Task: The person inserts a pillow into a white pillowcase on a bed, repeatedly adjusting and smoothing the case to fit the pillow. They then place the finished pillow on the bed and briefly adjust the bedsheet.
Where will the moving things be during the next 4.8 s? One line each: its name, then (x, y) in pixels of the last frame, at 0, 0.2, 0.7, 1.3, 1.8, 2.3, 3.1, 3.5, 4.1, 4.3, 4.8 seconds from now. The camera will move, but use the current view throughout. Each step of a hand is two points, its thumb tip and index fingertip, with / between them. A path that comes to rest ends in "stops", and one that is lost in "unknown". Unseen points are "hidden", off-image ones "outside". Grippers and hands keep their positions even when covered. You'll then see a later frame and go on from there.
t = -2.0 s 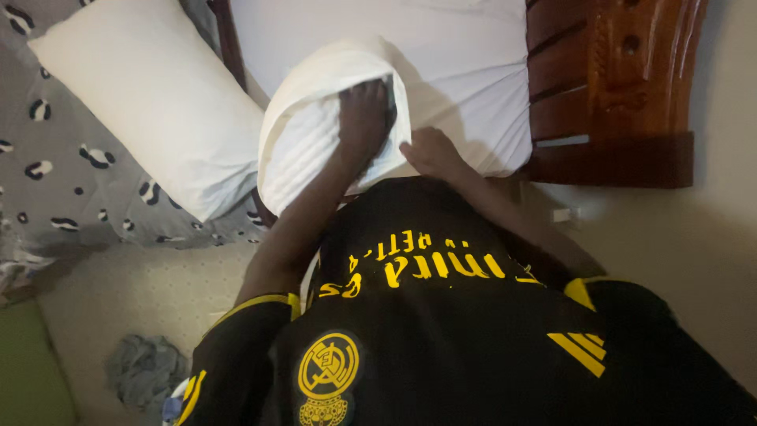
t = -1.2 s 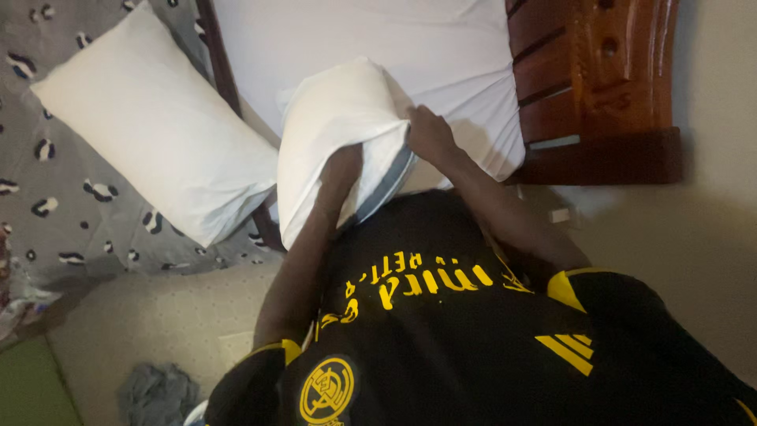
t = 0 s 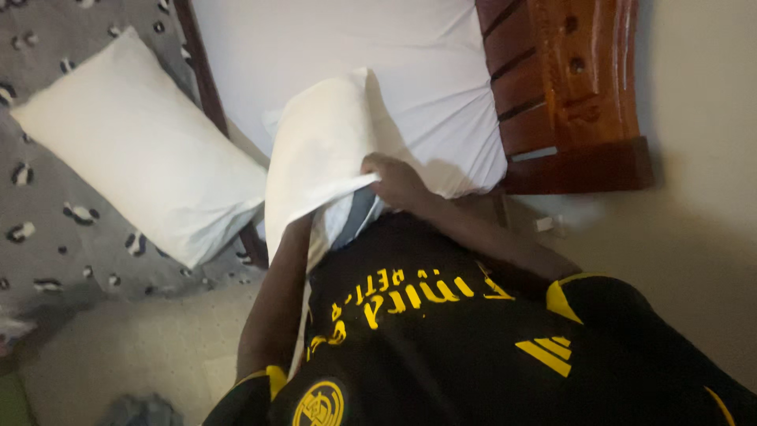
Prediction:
pillow in white patterned pillowcase: (325, 151) (331, 141) (306, 144) (372, 110) (374, 130) (375, 121) (370, 128) (380, 126) (383, 140) (375, 136) (374, 127)
left hand: (334, 165)/(321, 155) (349, 192)/(336, 183) (271, 193)/(255, 189) (346, 164)/(325, 146) (380, 143)/(364, 89) (378, 122)/(364, 74) (404, 133)/(406, 107) (416, 159)/(432, 140) (385, 177)/(377, 192) (393, 211)/(383, 202) (348, 207)/(352, 194)
right hand: (374, 180)/(370, 172) (397, 177)/(402, 162) (311, 167)/(310, 160) (354, 171)/(355, 163) (432, 102)/(437, 85) (402, 189)/(407, 175) (407, 133)/(400, 128) (452, 103)/(449, 97) (417, 107)/(409, 108) (408, 91)/(407, 90) (419, 83)/(410, 77)

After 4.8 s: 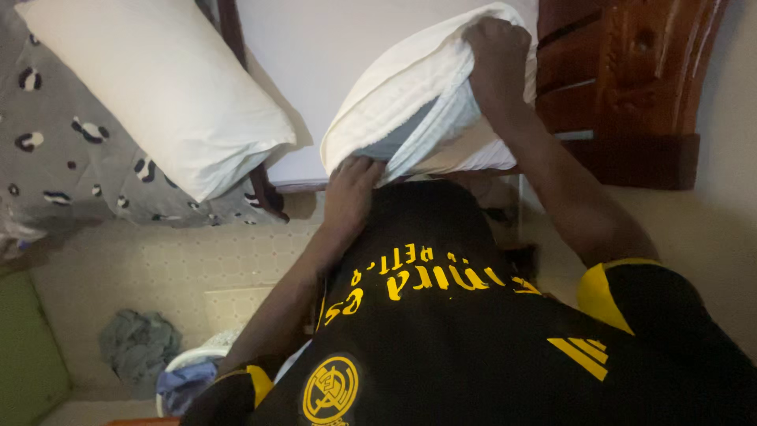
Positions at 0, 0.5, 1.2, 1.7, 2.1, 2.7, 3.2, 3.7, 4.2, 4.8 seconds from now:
pillow in white patterned pillowcase: (416, 95) (411, 75) (425, 66) (436, 107) (426, 112) (429, 120) (428, 132) (405, 119) (407, 126) (420, 121)
left hand: (376, 180)/(382, 166) (370, 161)/(362, 151) (386, 129)/(368, 123) (379, 129)/(377, 139) (352, 129)/(346, 144) (381, 130)/(366, 134) (380, 145)/(378, 141) (438, 131)/(447, 121) (440, 107)/(447, 92) (461, 123)/(468, 113)
right hand: (473, 49)/(464, 42) (447, 46)/(440, 33) (463, 57)/(453, 43) (452, 53)/(470, 55) (481, 96)/(489, 73) (449, 114)/(453, 100) (486, 126)/(500, 116) (427, 173)/(431, 159) (533, 97)/(537, 74) (513, 110)/(514, 97)

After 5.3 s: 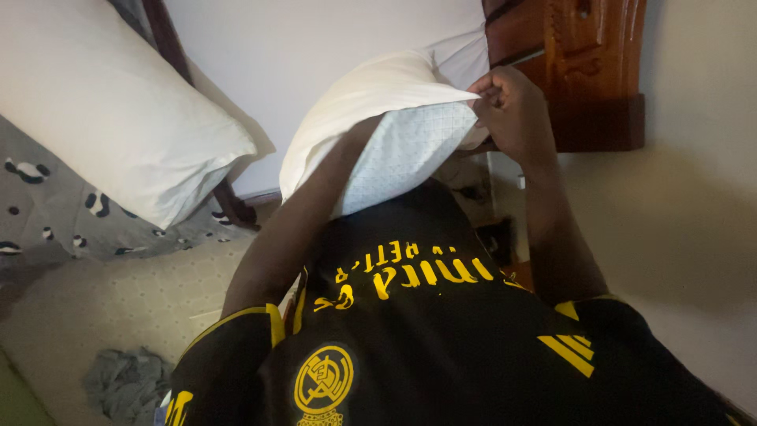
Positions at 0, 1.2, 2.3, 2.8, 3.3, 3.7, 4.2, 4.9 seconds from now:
pillow in white patterned pillowcase: (378, 128) (384, 128) (373, 147) (401, 127) (280, 76) (282, 112) (313, 110) (341, 116)
left hand: (425, 106)/(426, 96) (313, 188)/(309, 170) (304, 187)/(309, 177) (436, 196)/(425, 139) (196, 93)/(194, 86) (200, 173)/(215, 166) (266, 207)/(275, 218) (348, 226)/(347, 229)
right hand: (473, 98)/(477, 92) (334, 174)/(340, 162) (377, 144)/(370, 137) (478, 117)/(480, 107) (347, 136)/(340, 115) (381, 101)/(388, 116) (350, 137)/(359, 142) (399, 174)/(400, 183)

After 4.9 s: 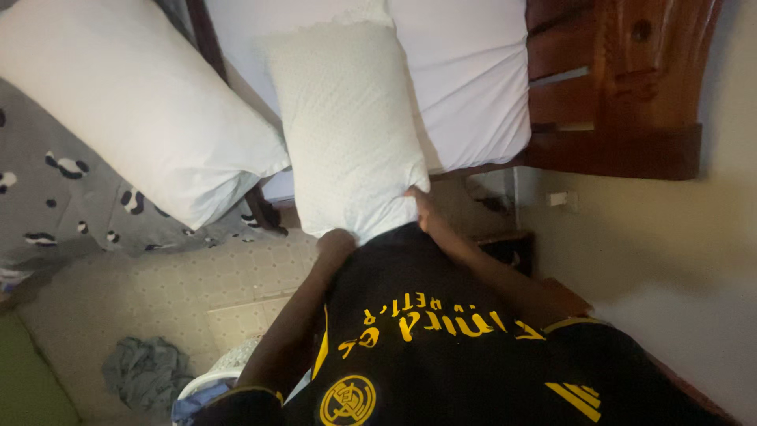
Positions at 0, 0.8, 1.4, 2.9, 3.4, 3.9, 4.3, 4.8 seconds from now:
pillow in white patterned pillowcase: (347, 130) (337, 100) (347, 106) (395, 62) outside outside stops
left hand: (349, 240)/(348, 244) (389, 160)/(385, 147) (379, 155)/(386, 155) (340, 107)/(338, 101) outside outside (377, 3)/(378, 4) (278, 184)/(283, 179)
right hand: (403, 191)/(403, 198) (385, 178)/(387, 166) (373, 184)/(375, 155) (468, 112)/(471, 97) outside outside outside (351, 141)/(347, 142)

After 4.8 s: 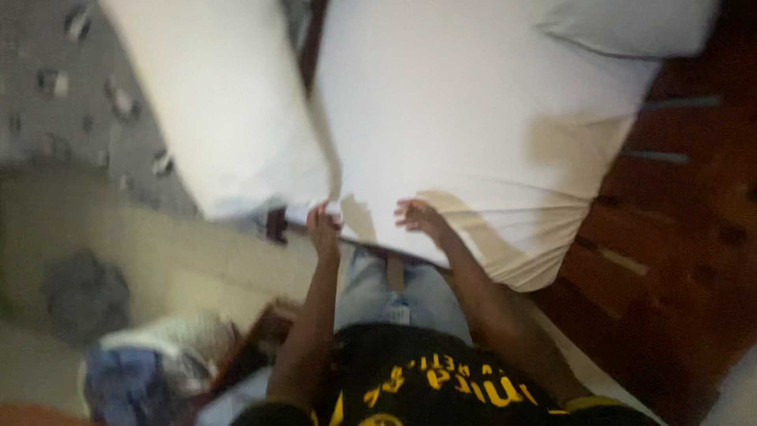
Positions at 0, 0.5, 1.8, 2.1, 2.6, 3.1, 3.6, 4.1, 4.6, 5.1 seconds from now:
pillow in white patterned pillowcase: (225, 95) (225, 95) (240, 90) (223, 98) (358, 169) (514, 167) (578, 120) (570, 111) (587, 131) (568, 140)
left hand: (322, 206)/(328, 203) (244, 238)/(245, 228) (173, 143)/(185, 140) (158, 145)/(164, 136) (309, 198)/(305, 173) (493, 170)/(476, 160) (520, 158)/(510, 155) (538, 140)/(517, 133) (554, 115)/(552, 126) (546, 136)/(511, 119)
right hand: (405, 211)/(400, 204) (320, 207)/(317, 198) (321, 127)/(319, 126) (321, 134)/(316, 124) (433, 242)/(430, 224) (539, 253)/(535, 238) (616, 192)/(615, 186) (599, 190)/(598, 191) (544, 202)/(545, 197) (600, 187)/(591, 186)

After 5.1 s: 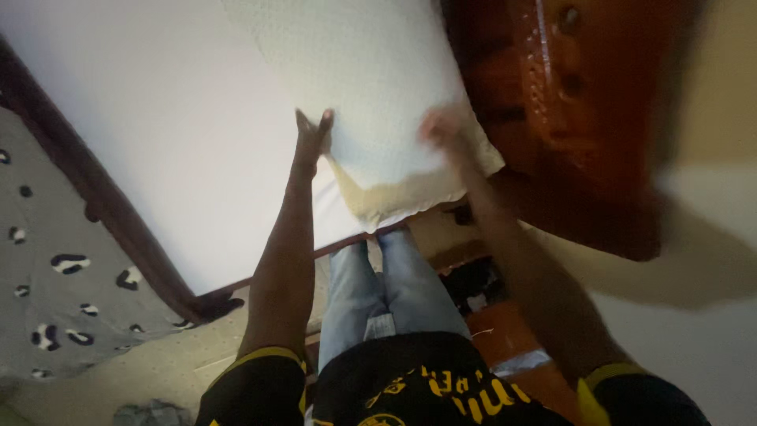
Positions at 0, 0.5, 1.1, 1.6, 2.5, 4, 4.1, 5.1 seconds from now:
pillow in white patterned pillowcase: (367, 89) (397, 90) (383, 93) (384, 76) stops
left hand: (330, 116)/(296, 111) (358, 87)/(306, 77) (354, 58)/(337, 26) (313, 20)/(290, 16) outside unknown
right hand: (435, 120)/(432, 120) (450, 113)/(468, 94) (392, 54)/(400, 25) (428, 19)/(453, 6) outside (382, 44)/(394, 15) (385, 61)/(399, 33) (378, 113)/(391, 83)

